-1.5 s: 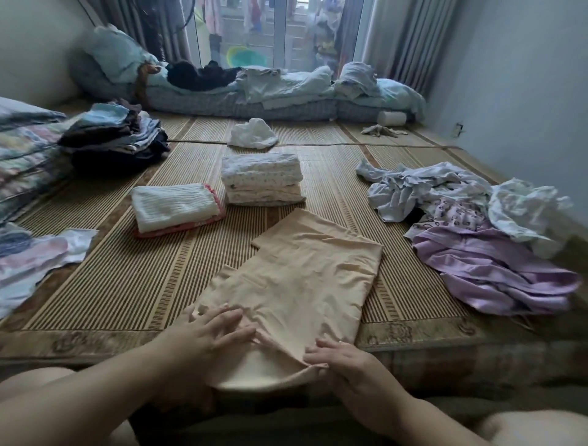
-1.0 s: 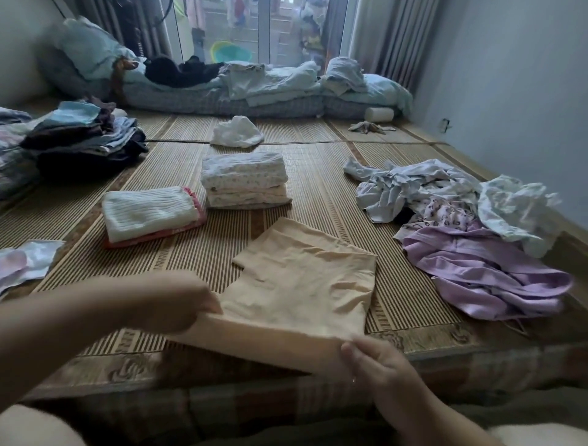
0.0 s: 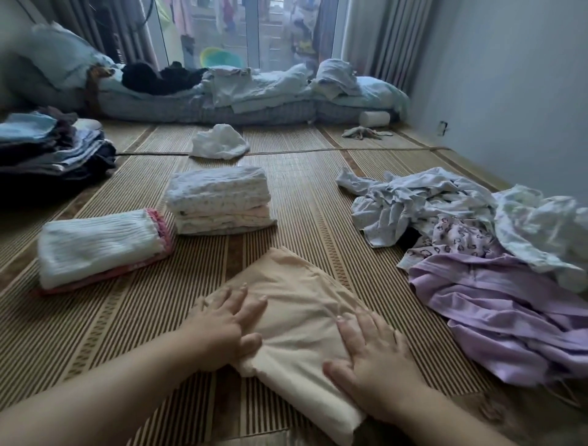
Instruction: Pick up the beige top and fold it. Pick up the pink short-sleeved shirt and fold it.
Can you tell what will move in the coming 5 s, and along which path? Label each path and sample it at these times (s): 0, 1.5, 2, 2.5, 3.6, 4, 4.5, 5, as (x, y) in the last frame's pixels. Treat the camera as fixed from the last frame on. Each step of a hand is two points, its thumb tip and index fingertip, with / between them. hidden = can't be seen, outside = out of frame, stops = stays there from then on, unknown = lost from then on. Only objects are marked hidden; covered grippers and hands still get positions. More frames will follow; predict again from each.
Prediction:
beige top: (296, 336) (260, 345) (257, 355) (183, 266) (223, 184) stops
pink short-sleeved shirt with navy collar: (510, 313) (510, 313) (510, 313) (510, 313) (510, 313) (510, 313) (510, 313) (548, 320)
left hand: (261, 335)/(266, 292) (210, 326)/(186, 319) (210, 377)/(214, 313) (119, 295)/(143, 244) (225, 204)/(203, 173) (335, 299)/(325, 242) (459, 334)/(468, 285) (454, 265)/(458, 276)
right hand: (324, 359)/(337, 309) (293, 323)/(325, 310) (293, 357)/(287, 316) (243, 261)/(225, 222) (245, 192)/(269, 159) (325, 295)/(349, 235) (469, 304)/(477, 272) (488, 284)/(501, 263)

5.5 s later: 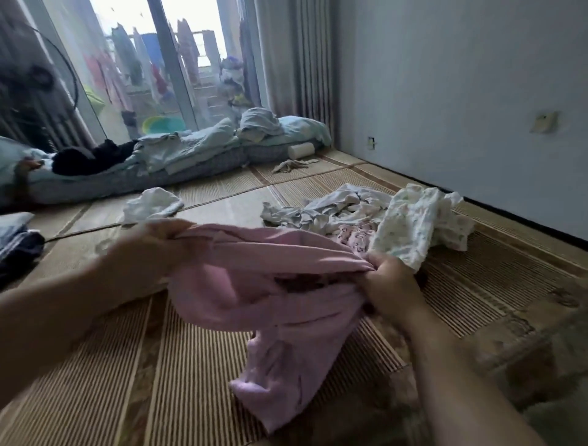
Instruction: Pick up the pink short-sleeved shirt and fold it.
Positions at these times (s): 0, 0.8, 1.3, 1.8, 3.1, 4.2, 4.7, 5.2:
pink short-sleeved shirt with navy collar: (280, 303) (148, 410) (124, 353) (101, 403) outside outside outside outside
left hand: (209, 247)/(212, 243) (177, 413)/(180, 341) (105, 369)/(132, 339) (84, 314)/(94, 302) outside outside outside outside
right hand: (350, 269)/(348, 274) (208, 356)/(199, 340) (217, 356)/(205, 315) (187, 313)/(184, 321) outside outside/(93, 237) (130, 152)/(150, 150) (155, 65)/(179, 88)

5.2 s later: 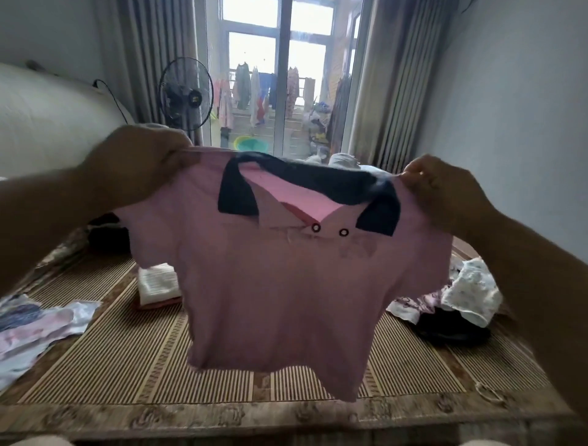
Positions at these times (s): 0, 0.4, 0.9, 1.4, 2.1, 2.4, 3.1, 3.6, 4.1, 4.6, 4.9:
pink short-sleeved shirt with navy collar: (285, 276) (289, 298) (298, 277) (294, 321) (292, 353) (294, 348) (283, 350) (279, 346) stops
left hand: (199, 151)/(177, 161) (200, 185)/(183, 198) (201, 153)/(177, 160) (213, 175)/(182, 194) (240, 295)/(225, 302) (193, 312)/(189, 318) (269, 301)/(274, 288) (258, 290)/(259, 285) (257, 289)/(256, 292) (258, 282)/(253, 287) (259, 282)/(259, 276)
right hand: (403, 167)/(404, 177) (407, 180)/(405, 189) (424, 151)/(421, 161) (405, 177)/(411, 192) (326, 291)/(334, 294) (368, 309)/(369, 309) (296, 302)/(289, 296) (300, 282)/(296, 282) (314, 290)/(305, 278) (301, 288)/(302, 291) (298, 279)/(303, 274)

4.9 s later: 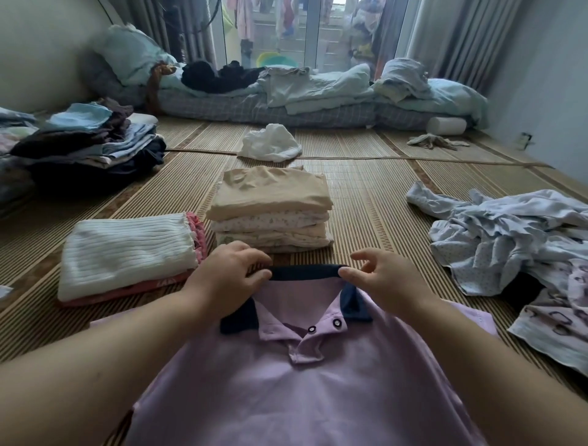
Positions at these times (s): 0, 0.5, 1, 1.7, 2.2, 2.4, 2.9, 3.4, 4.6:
pink short-sleeved shirt with navy collar: (301, 382) (309, 393) (313, 392) (308, 385) (312, 304) (307, 343) (308, 332) (316, 364) (307, 392)
left hand: (269, 267)/(270, 255) (115, 335)/(99, 318) (203, 322)/(206, 331) (223, 284)/(235, 275) (212, 224)/(210, 219) (172, 360)/(183, 363) (254, 374)/(258, 319) outside/(291, 418) outside
right hand: (340, 266)/(349, 254) (463, 352)/(485, 355) (360, 316)/(375, 324) (360, 286)/(359, 280) (424, 229)/(417, 208) (454, 360)/(437, 342) (315, 386)/(339, 342) (358, 371)/(337, 304) outside

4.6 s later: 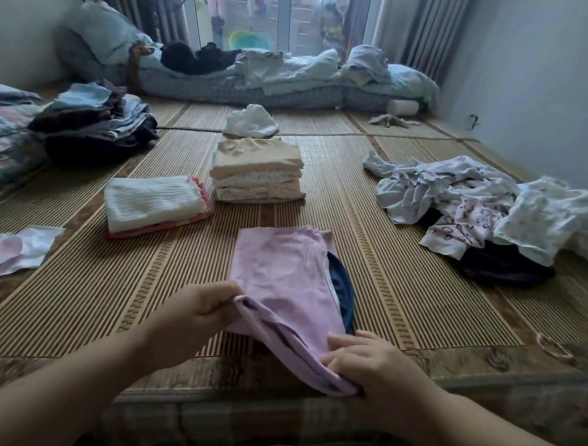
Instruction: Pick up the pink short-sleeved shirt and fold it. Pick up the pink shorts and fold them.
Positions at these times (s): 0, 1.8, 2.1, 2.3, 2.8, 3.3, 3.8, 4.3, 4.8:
pink short-sleeved shirt with navy collar: (289, 303) (202, 191) (158, 189) (163, 201) (157, 195) stops
pink leopard-print shorts: (464, 223) (464, 223) (464, 223) (464, 223) (464, 223) (464, 223) (476, 222) (429, 238) (355, 280)
left hand: (252, 309)/(247, 321) (152, 191)/(154, 152) (113, 190)/(106, 156) (129, 197)/(105, 182) (229, 210)/(219, 172) (445, 271)/(450, 234) (470, 234)/(461, 235) (397, 243)/(402, 246) (361, 284)/(363, 255)
right hand: (331, 390)/(331, 383) (230, 159)/(216, 138) (176, 169)/(166, 151) (176, 180)/(184, 168) (223, 212)/(224, 174) (464, 254)/(478, 229) (483, 250)/(488, 233) (453, 256)/(453, 224) (387, 282)/(383, 275)

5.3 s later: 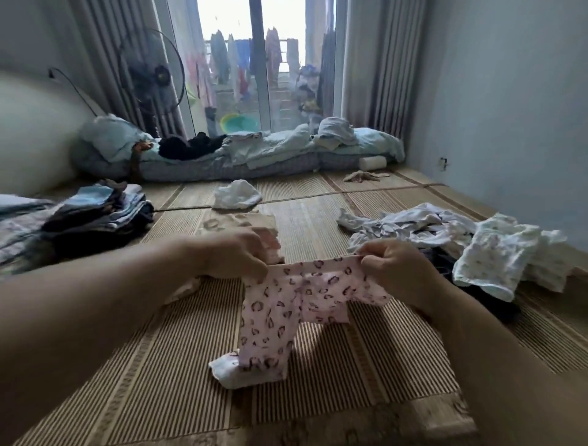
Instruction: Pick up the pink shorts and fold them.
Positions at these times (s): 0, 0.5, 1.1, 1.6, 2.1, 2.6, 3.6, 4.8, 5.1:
pink leopard-print shorts: (289, 308) (375, 297) (280, 267) (245, 297) (266, 293) (271, 293) (289, 363) (292, 330) (255, 237)
left hand: (266, 277)/(258, 287) (344, 234)/(349, 214) (254, 162)/(238, 181) (252, 163)/(250, 198) (237, 197)/(239, 187) (252, 207)/(254, 214) (269, 406)/(258, 423) (264, 328)/(269, 297) (229, 239)/(231, 211)
right hand: (361, 261)/(353, 272) (322, 170)/(334, 184) (337, 152)/(336, 165) (233, 164)/(236, 183) (252, 204)/(242, 209) (296, 205)/(282, 214) (325, 415)/(319, 413) (313, 310)/(294, 301) (274, 220)/(265, 207)

